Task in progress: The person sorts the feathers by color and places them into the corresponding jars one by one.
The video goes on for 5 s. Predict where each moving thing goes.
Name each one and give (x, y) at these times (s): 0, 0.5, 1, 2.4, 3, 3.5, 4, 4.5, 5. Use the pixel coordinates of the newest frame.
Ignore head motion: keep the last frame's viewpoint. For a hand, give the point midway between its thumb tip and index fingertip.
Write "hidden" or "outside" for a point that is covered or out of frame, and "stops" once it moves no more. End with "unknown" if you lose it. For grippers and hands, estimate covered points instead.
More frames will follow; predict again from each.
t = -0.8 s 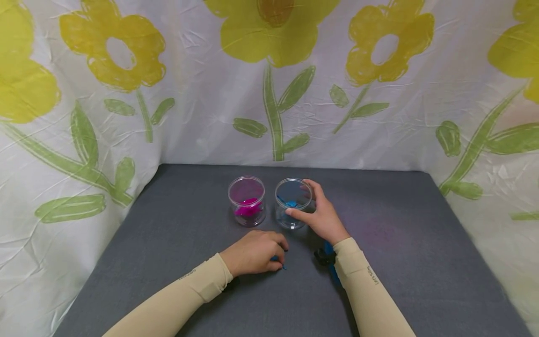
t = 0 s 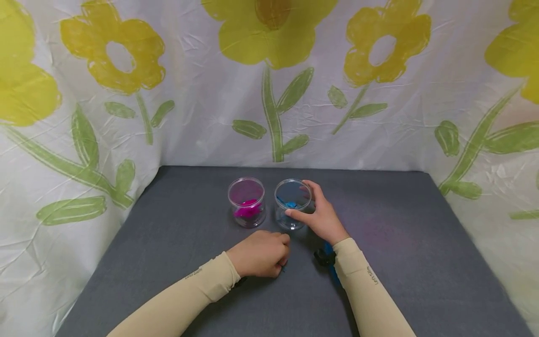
small blue feather: (273, 245) (270, 230) (279, 207) (295, 198) (299, 200) (318, 199) stops
long blue feather: (332, 265) (332, 265) (332, 265) (332, 265) (332, 265) (332, 265) (332, 265) (332, 254) (330, 252)
clear plastic jar for blue feathers: (292, 204) (292, 204) (293, 204) (293, 206) (297, 204) (307, 199) stops
left hand: (275, 262) (277, 234) (277, 195) (292, 187) (291, 193) (316, 244) (333, 275) (338, 281) (334, 285)
right hand: (291, 194) (291, 195) (291, 194) (292, 194) (294, 193) (306, 191) stops

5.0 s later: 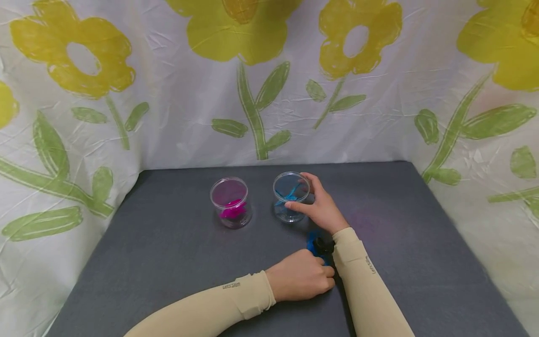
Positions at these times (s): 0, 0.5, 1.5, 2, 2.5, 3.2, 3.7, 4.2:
long blue feather: (316, 248) (307, 258) (280, 223) (275, 184) (284, 189) (289, 200) (290, 200) (285, 197)
clear plastic jar for blue feathers: (291, 197) (290, 197) (283, 202) (280, 206) stops
left hand: (320, 280) (321, 294) (275, 202) (264, 163) (274, 171) (267, 179) (292, 177) (286, 174)
right hand: (290, 187) (289, 188) (280, 194) stops

